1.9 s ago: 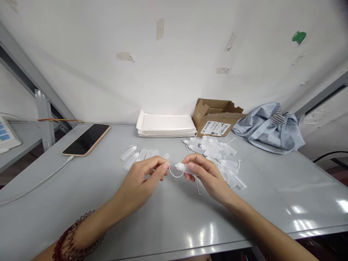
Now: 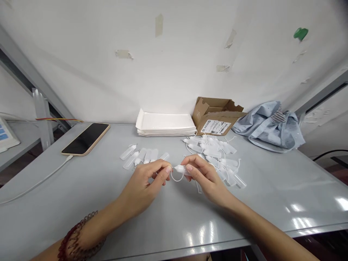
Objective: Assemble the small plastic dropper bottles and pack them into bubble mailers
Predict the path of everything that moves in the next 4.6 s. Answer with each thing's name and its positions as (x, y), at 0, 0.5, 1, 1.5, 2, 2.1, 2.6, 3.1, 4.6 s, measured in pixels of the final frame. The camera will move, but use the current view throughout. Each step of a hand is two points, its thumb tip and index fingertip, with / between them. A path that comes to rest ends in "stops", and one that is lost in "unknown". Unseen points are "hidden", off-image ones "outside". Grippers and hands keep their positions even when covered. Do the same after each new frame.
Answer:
small plastic dropper bottle: (184, 170) (182, 171) (172, 159) stops
small plastic dropper bottle: hidden hidden (194, 149) (192, 149) (189, 152) (187, 153) (181, 160) (189, 153) (190, 153)
left hand: (169, 168)/(172, 180) (169, 171)/(169, 185) (162, 172)/(159, 183) (179, 201)/(170, 209) (170, 175)/(166, 186) (169, 171)/(166, 178) (169, 164)/(166, 156) (169, 165)/(170, 171) (168, 162)/(167, 166)
right hand: (187, 166)/(182, 168) (184, 166)/(182, 166) (196, 152)/(191, 149) (197, 151)/(194, 150) (196, 150)/(189, 146) (194, 152)/(187, 149) (189, 157)/(181, 157) (196, 150)/(190, 161) (197, 150)/(192, 162)

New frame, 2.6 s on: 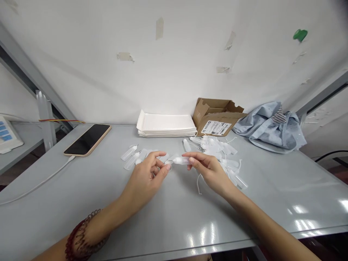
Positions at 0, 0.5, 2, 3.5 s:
small plastic dropper bottle: (182, 160) (190, 154) (191, 153) (181, 162)
left hand: (169, 165)/(167, 157) (170, 166)/(170, 172) (169, 163)/(168, 166) (166, 162)/(167, 162)
right hand: (190, 158)/(182, 158) (196, 150)/(190, 162) (198, 150)/(193, 163) (190, 159)/(181, 160)

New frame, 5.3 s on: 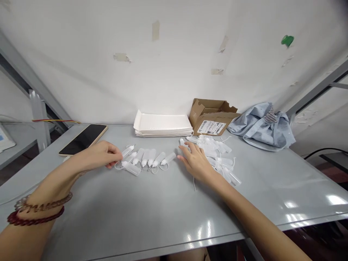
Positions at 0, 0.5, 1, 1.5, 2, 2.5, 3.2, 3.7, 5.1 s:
small plastic dropper bottle: (131, 168) (128, 176) (128, 176) (126, 169) (116, 168) stops
small plastic dropper bottle: (183, 143) (184, 145) (185, 148) (183, 155) (176, 155) (178, 153) (178, 155) (173, 161) (172, 167)
left hand: (122, 159)/(121, 166) (117, 159)/(112, 167) unknown
right hand: (180, 155)/(178, 148) (182, 151)/(181, 149) (185, 150)/(183, 149) (185, 153)/(186, 155) (179, 161)/(185, 159) (179, 162)/(187, 157) (181, 159)/(179, 154) (176, 167)/(175, 160) (175, 173)/(169, 167)

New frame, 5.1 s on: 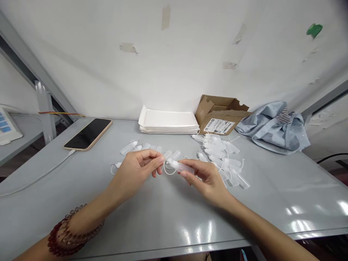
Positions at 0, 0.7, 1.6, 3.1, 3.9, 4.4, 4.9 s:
small plastic dropper bottle: (182, 167) (181, 169) (181, 178) (129, 164) (124, 161) stops
small plastic dropper bottle: (203, 157) (203, 157) (203, 157) (203, 159) (189, 164) (187, 168) (184, 175)
left hand: (166, 157)/(165, 166) (169, 164)/(167, 173) (168, 170)/(166, 178) (124, 155)/(115, 164) (166, 159)/(167, 166) (167, 163)/(167, 166) (169, 164)/(169, 169)
right hand: (182, 172)/(176, 166) (182, 173)/(174, 166) (178, 185)/(178, 177) (201, 160)/(201, 156) (185, 168)/(184, 163) (183, 173)/(180, 166) (180, 181)/(178, 170)

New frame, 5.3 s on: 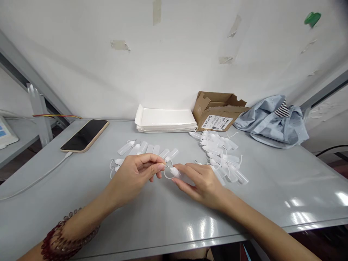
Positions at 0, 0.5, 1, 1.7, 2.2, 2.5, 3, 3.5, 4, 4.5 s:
small plastic dropper bottle: (180, 174) (182, 177) (180, 180) (180, 183) (159, 176) (153, 172) stops
small plastic dropper bottle: (205, 170) (205, 170) (205, 170) (205, 170) (205, 170) (205, 170) (202, 172) (186, 174) (189, 166) (188, 170)
left hand: (165, 163)/(166, 169) (166, 166)/(167, 172) (168, 169)/(169, 176) (167, 176)/(166, 184) (146, 170)/(141, 180) (143, 161)/(138, 169) (149, 157)/(146, 166) (179, 194)/(180, 190) (169, 174)/(172, 179) (162, 161)/(165, 164)
right hand: (176, 179)/(174, 169) (177, 181)/(174, 173) (177, 182)/(174, 179) (175, 185)/(176, 184) (201, 158)/(206, 164) (202, 167)/(212, 172) (199, 171)/(205, 175) (182, 171)/(188, 170) (186, 163)/(189, 163) (182, 172)/(182, 169)

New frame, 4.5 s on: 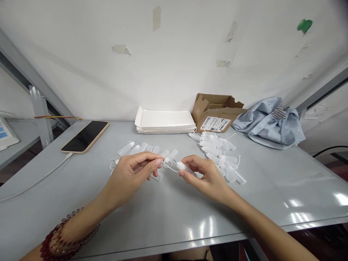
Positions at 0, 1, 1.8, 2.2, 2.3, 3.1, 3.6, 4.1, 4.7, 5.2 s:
small plastic dropper bottle: (186, 170) (186, 176) (186, 177) (184, 178) (184, 179) (150, 175) (143, 182) (143, 182) (143, 182) hidden
small plastic dropper bottle: (216, 176) (216, 176) (216, 176) (216, 176) (216, 176) (216, 176) (216, 176) (212, 181) (193, 174) (189, 176)
left hand: (162, 161)/(165, 164) (166, 167)/(170, 176) (167, 170)/(170, 177) (168, 173)/(169, 182) (168, 174)/(169, 184) (140, 163)/(135, 174) (139, 158)/(136, 166) (146, 154)/(141, 163) (162, 167)/(165, 165) (168, 173)/(169, 179)
right hand: (181, 172)/(181, 169) (179, 180)/(175, 174) (179, 181)/(172, 176) (178, 184)/(172, 177) (178, 185)/(170, 178) (187, 165)/(186, 162) (205, 165)/(213, 171) (207, 176)/(212, 179) (188, 177)/(184, 174) (183, 174)/(178, 183)

